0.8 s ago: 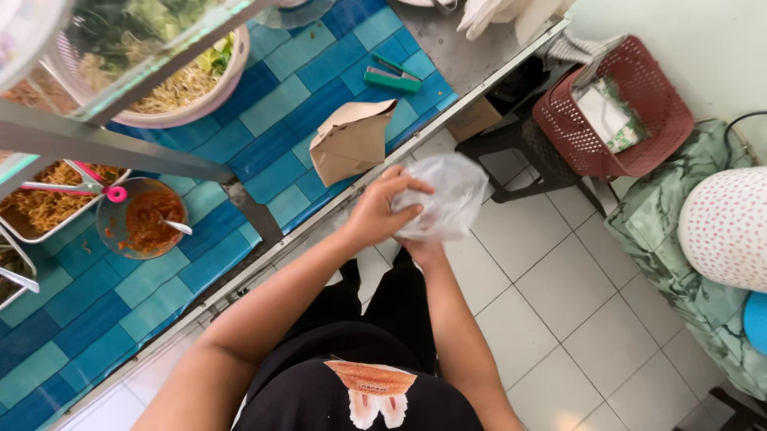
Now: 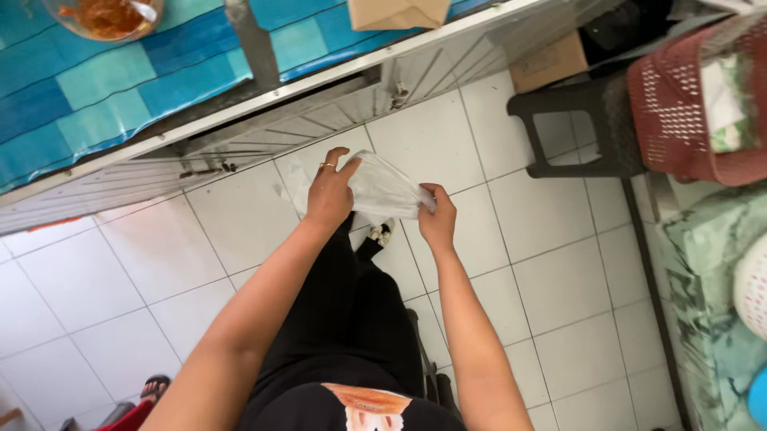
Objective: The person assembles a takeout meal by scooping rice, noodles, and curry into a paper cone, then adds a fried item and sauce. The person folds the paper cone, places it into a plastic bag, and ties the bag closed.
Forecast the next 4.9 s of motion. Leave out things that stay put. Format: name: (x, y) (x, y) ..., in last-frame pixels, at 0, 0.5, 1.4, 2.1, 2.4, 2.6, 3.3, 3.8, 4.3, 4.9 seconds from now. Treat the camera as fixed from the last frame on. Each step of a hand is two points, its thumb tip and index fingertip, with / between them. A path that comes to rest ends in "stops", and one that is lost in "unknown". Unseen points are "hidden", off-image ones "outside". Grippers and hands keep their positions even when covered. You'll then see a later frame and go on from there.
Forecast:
clear plastic bag: (383, 188) (294, 179) (310, 177) (507, 189) (580, 135) (601, 111) (460, 129) outside outside outside
folded brown paper food packet: (398, 12) (398, 12) (398, 12) (398, 12) (398, 12) (398, 12) outside outside outside outside
small crumpled white plastic bag: hidden (306, 208) (341, 181) (731, 152) (756, 103) (738, 77) hidden hidden hidden hidden
left hand: (340, 189)/(360, 160) (265, 193)/(260, 167) (291, 183)/(291, 160) (468, 185)/(492, 154) (538, 126)/(568, 96) (558, 104)/(589, 83) (403, 121)/(423, 79) outside outside outside
right hand: (424, 204)/(420, 183) (333, 196)/(336, 184) (340, 161)/(344, 155) (702, 161)/(728, 152) (706, 104)/(750, 99) (690, 103)/(743, 91) outside outside outside outside

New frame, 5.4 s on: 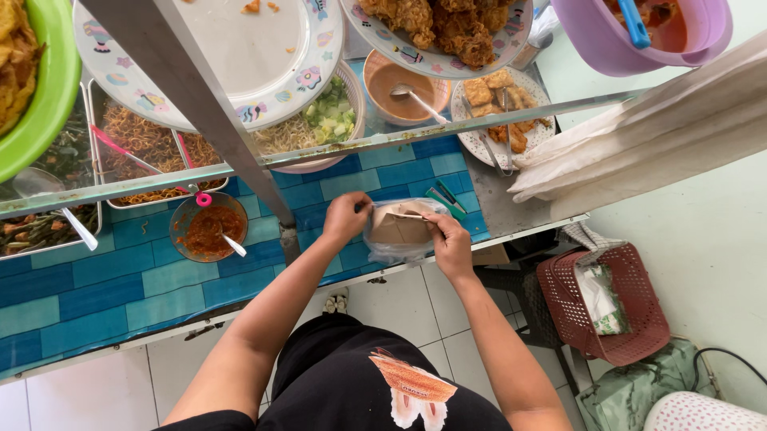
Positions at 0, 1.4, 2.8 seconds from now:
clear plastic bag: (399, 242) (413, 234) outside
folded brown paper food packet: (400, 225) (407, 238) outside
left hand: (371, 204)/(372, 201) (392, 233)/(387, 225) outside
right hand: (430, 221)/(425, 214) (479, 195)/(471, 192) outside

